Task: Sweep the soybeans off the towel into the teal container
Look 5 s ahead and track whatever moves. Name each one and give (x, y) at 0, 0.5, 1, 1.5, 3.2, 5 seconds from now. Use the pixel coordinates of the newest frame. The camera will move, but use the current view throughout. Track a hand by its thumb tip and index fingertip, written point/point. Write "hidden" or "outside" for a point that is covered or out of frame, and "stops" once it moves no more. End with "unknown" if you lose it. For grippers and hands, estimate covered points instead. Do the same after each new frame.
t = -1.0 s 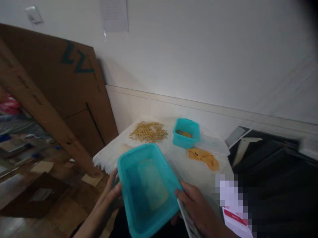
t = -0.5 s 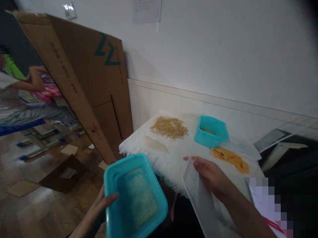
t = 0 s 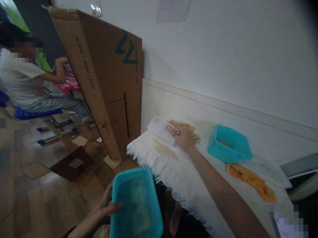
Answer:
teal plastic container: (136, 205) (139, 208) (138, 209) (138, 210) (121, 204) (138, 202)
white slotted plastic scraper: (163, 130) (164, 135) (162, 140) (163, 139) (157, 147) (155, 129)
left hand: (123, 197)/(118, 178) (125, 193)/(120, 180) (124, 192)/(121, 182) (124, 193)/(122, 181) (117, 180)/(127, 155) (132, 180)/(140, 158)
right hand: (171, 133)/(169, 126) (171, 136)/(167, 131) (168, 139)/(167, 141) (167, 135)/(167, 137) (161, 146)/(161, 146) (154, 133)/(150, 133)

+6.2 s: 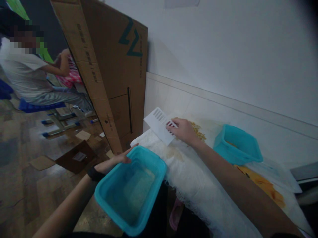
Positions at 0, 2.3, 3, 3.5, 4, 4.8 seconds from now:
teal plastic container: (132, 188) (128, 209) (145, 197) (149, 195) (153, 195) (153, 195)
white slotted plastic scraper: (160, 126) (176, 140) (196, 146) (200, 163) (198, 162) (195, 165)
left hand: (131, 159)/(136, 147) (119, 188)/(120, 171) (136, 189)/(132, 180) (142, 189)/(134, 180) (144, 187)/(136, 178) (146, 186)/(138, 177)
right hand: (167, 128)/(165, 128) (184, 144)/(183, 142) (200, 148)/(201, 140) (207, 163)/(208, 155) (203, 162)/(202, 153) (201, 163)/(201, 155)

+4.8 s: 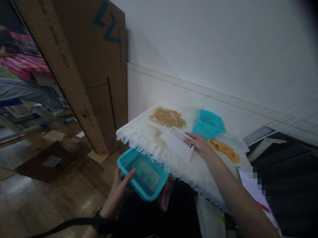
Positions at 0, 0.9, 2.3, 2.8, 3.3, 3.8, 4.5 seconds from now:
teal plastic container: (143, 173) (141, 172) (137, 170) stops
white slotted plastic scraper: (178, 143) (171, 146) (173, 146) (166, 146) (168, 138) (163, 139) (158, 143)
small pile of white rice: (157, 136) (152, 138) (153, 136) (149, 137) (148, 138) (147, 138) hidden
left hand: (135, 165)/(127, 162) (133, 163)/(124, 161) (129, 163)/(121, 159) (127, 162)/(119, 159) stops
right hand: (183, 140)/(182, 134) (175, 142)/(174, 136) (177, 141)/(177, 135) (171, 142)/(170, 136) (172, 133)/(173, 127) (167, 135)/(167, 128) (164, 137)/(163, 130)

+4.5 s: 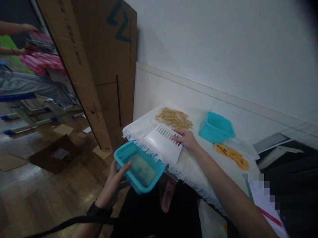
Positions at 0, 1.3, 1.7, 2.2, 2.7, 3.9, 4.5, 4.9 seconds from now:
white slotted plastic scraper: (163, 143) (184, 133) (180, 138) (179, 140) (173, 141) (168, 136) (161, 140) (163, 133)
small pile of white rice: hidden (159, 130) (159, 130) (158, 134) hidden (151, 134) hidden hidden
right hand: (170, 137)/(169, 130) (189, 130)/(191, 123) (184, 135)/(184, 129) (185, 136)/(185, 129) (179, 138)/(179, 131) (173, 132)/(172, 125) (166, 136)/(164, 130) (167, 129)/(167, 123)

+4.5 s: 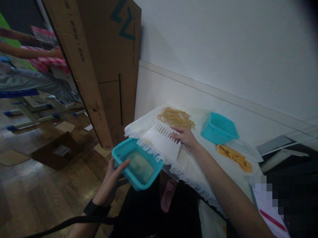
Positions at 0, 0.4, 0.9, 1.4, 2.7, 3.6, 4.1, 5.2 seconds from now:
white slotted plastic scraper: (163, 140) (165, 133) (158, 142) (186, 132) (183, 135) (168, 128) (165, 132) (176, 136)
small pile of white rice: hidden hidden hidden (160, 131) (160, 131) (156, 136) (155, 138) (155, 139)
right hand: (169, 136)/(167, 129) (170, 129)/(169, 123) (166, 137)/(164, 129) (193, 129)/(194, 123) (189, 131)/(189, 125) (173, 124)/(172, 118) (170, 127)/(169, 121) (181, 132)/(181, 126)

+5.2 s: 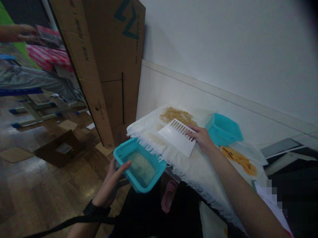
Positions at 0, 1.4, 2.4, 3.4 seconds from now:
teal plastic container: (140, 165) (135, 160) (133, 158) (135, 162)
white slotted plastic scraper: (178, 137) (168, 135) (162, 133) (178, 122)
left hand: (131, 158)/(123, 153) (128, 154)/(120, 150) (126, 153)/(118, 149) (128, 156)/(121, 152)
right hand: (184, 132)/(183, 126) (174, 131)/(172, 125) (169, 129)/(168, 123) (184, 118)/(182, 111)

